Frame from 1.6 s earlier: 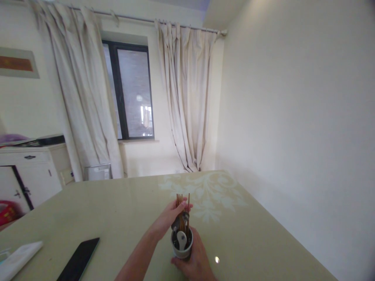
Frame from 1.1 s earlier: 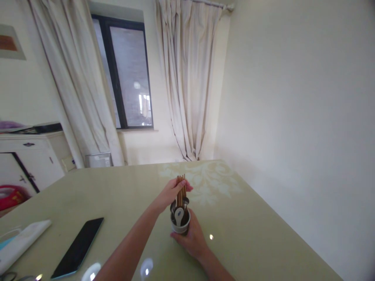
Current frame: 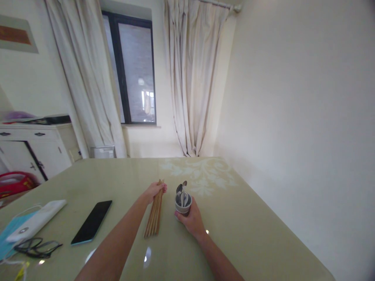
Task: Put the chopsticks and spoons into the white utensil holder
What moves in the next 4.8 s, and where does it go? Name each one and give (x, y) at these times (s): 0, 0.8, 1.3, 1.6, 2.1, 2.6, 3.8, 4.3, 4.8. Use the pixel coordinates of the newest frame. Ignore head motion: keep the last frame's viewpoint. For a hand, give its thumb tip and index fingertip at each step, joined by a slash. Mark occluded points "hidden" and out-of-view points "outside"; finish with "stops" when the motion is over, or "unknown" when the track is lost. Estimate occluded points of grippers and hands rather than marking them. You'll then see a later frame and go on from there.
bunch of wooden chopsticks: (155, 210) (157, 205) (158, 198) (159, 198) (162, 197) (163, 196) hidden (159, 200) (159, 200)
left hand: (169, 183)/(168, 183) (155, 222)/(153, 209) (154, 214)/(158, 198) (155, 215)/(158, 202) (157, 210)/(160, 202) (159, 207)/(161, 201) (183, 189)/(183, 190) (182, 191)/(183, 193) (182, 194)/(186, 192)

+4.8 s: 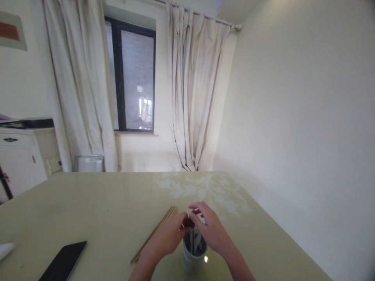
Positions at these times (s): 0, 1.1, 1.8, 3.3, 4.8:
metal spoon: (188, 225) (148, 207) (159, 216) (151, 223) (151, 223)
long thin metal spoon: (193, 230) (203, 228) (199, 220) (147, 218) (148, 230)
white ceramic spoon: (196, 239) (196, 239) (196, 239) (195, 241) (199, 207)
left hand: (187, 230)/(192, 226) (144, 206)/(148, 207) (161, 205)/(163, 206) (144, 217)/(145, 220) (197, 209)/(195, 217)
right hand: (191, 213)/(189, 211) (207, 199)/(202, 204) (214, 197)/(206, 197) (199, 231)/(200, 227) (205, 205)/(206, 209)

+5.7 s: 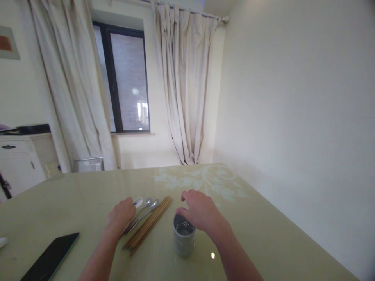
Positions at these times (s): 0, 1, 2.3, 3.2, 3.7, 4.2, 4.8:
white utensil holder: (184, 236) (182, 232) (166, 222) (164, 222) (173, 229) (182, 221) (172, 223)
left hand: (129, 205)/(131, 208) (134, 207)/(135, 209) (167, 229)/(157, 208) (169, 228)/(154, 206) (174, 245)/(174, 217) (150, 234)/(156, 224) (145, 228)/(152, 222)
right hand: (178, 211)/(182, 203) (174, 235)/(176, 214) (159, 226)/(162, 204) (172, 241)/(178, 213) (171, 246)/(176, 217) (178, 234)/(185, 213) (171, 236)/(175, 213)

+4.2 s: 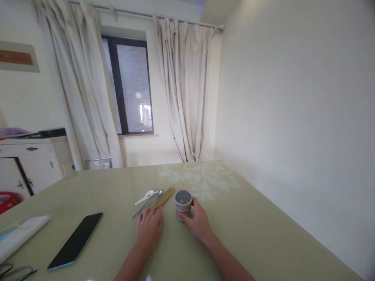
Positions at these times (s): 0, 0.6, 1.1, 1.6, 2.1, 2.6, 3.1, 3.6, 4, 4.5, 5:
white utensil holder: (183, 205) (176, 206) (178, 211) (169, 203) (166, 201) (166, 200) (189, 216) (192, 224) (191, 229) (189, 237) (187, 242)
bunch of wooden chopsticks: (161, 202) (161, 202) (161, 202) (161, 202) (161, 202) (161, 202) (161, 202) (165, 198) (165, 198) (170, 205) (175, 210)
metal spoon: (152, 201) (152, 201) (152, 201) (152, 201) (152, 201) (152, 201) (152, 201) (161, 193) (160, 194) (163, 201) (168, 206)
long thin metal spoon: (146, 205) (146, 205) (146, 205) (146, 205) (146, 205) (146, 205) (146, 205) (156, 193) (155, 194) (137, 216) (141, 218)
white ceramic spoon: (145, 197) (145, 197) (145, 197) (145, 197) (145, 197) (145, 197) (145, 197) (146, 196) (149, 193) (156, 197) (162, 202)
left hand: (158, 216)/(162, 210) (153, 213)/(159, 209) (148, 215)/(156, 208) (149, 213)/(156, 205) (152, 203)/(154, 196) (168, 206)/(163, 195) (188, 230)/(187, 210) (163, 206)/(159, 193) (156, 200)/(150, 193) (161, 206)/(157, 197) (166, 209)/(163, 200)
right hand: (181, 215)/(186, 199) (175, 217)/(178, 199) (177, 223)/(179, 205) (167, 213)/(171, 197) (183, 207)/(186, 195) (194, 197)/(192, 195) (196, 197)/(185, 204) (194, 202)/(188, 211) (191, 207)/(187, 219) (188, 217)/(185, 225) (188, 222)/(183, 224)

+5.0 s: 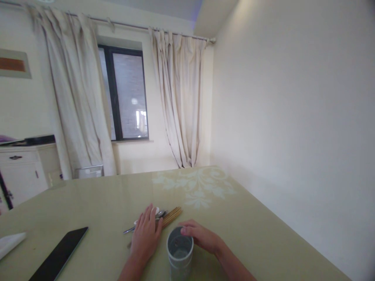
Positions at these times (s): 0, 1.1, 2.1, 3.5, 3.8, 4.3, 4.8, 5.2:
metal spoon: (160, 215) (145, 217) stops
wooden chopstick: hidden hidden (178, 214) (192, 213) (182, 221) (179, 227) stops
left hand: (158, 219)/(156, 209) (166, 224)/(167, 228) (170, 221)/(174, 222) (163, 223)/(164, 227) (165, 224)/(167, 228) (166, 225)/(168, 230) (166, 221)/(171, 219) (166, 222)/(172, 214)
right hand: (179, 232)/(175, 236) (178, 234)/(173, 240) (181, 214)/(179, 216) (194, 203)/(191, 204) (183, 212)/(181, 221) (177, 225)/(180, 232) (179, 220)/(179, 228) (182, 215)/(178, 226)

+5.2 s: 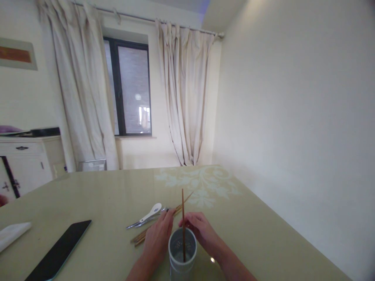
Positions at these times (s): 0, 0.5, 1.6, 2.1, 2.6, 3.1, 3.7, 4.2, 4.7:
wooden chopstick: (176, 211) (187, 212) (195, 212) (190, 222) (191, 224) (188, 225) stops
wooden chopstick: hidden hidden hidden hidden (175, 216) (178, 209) (216, 196) (198, 215) (186, 223)
left hand: (169, 219)/(175, 212) (175, 224)/(183, 216) (162, 219)/(164, 221) (169, 226)/(170, 230) (169, 219)/(171, 222) (172, 222)/(178, 212) (159, 216)/(162, 214) (158, 220)/(161, 219) (165, 217)/(168, 220)
right hand: (187, 213)/(182, 224) (186, 211)/(184, 211) (197, 204)/(195, 208) (186, 221)/(192, 222) (187, 219)/(191, 227) (194, 204)/(188, 221) (223, 189)/(216, 194) (204, 199)/(198, 206) (197, 203)/(187, 217)

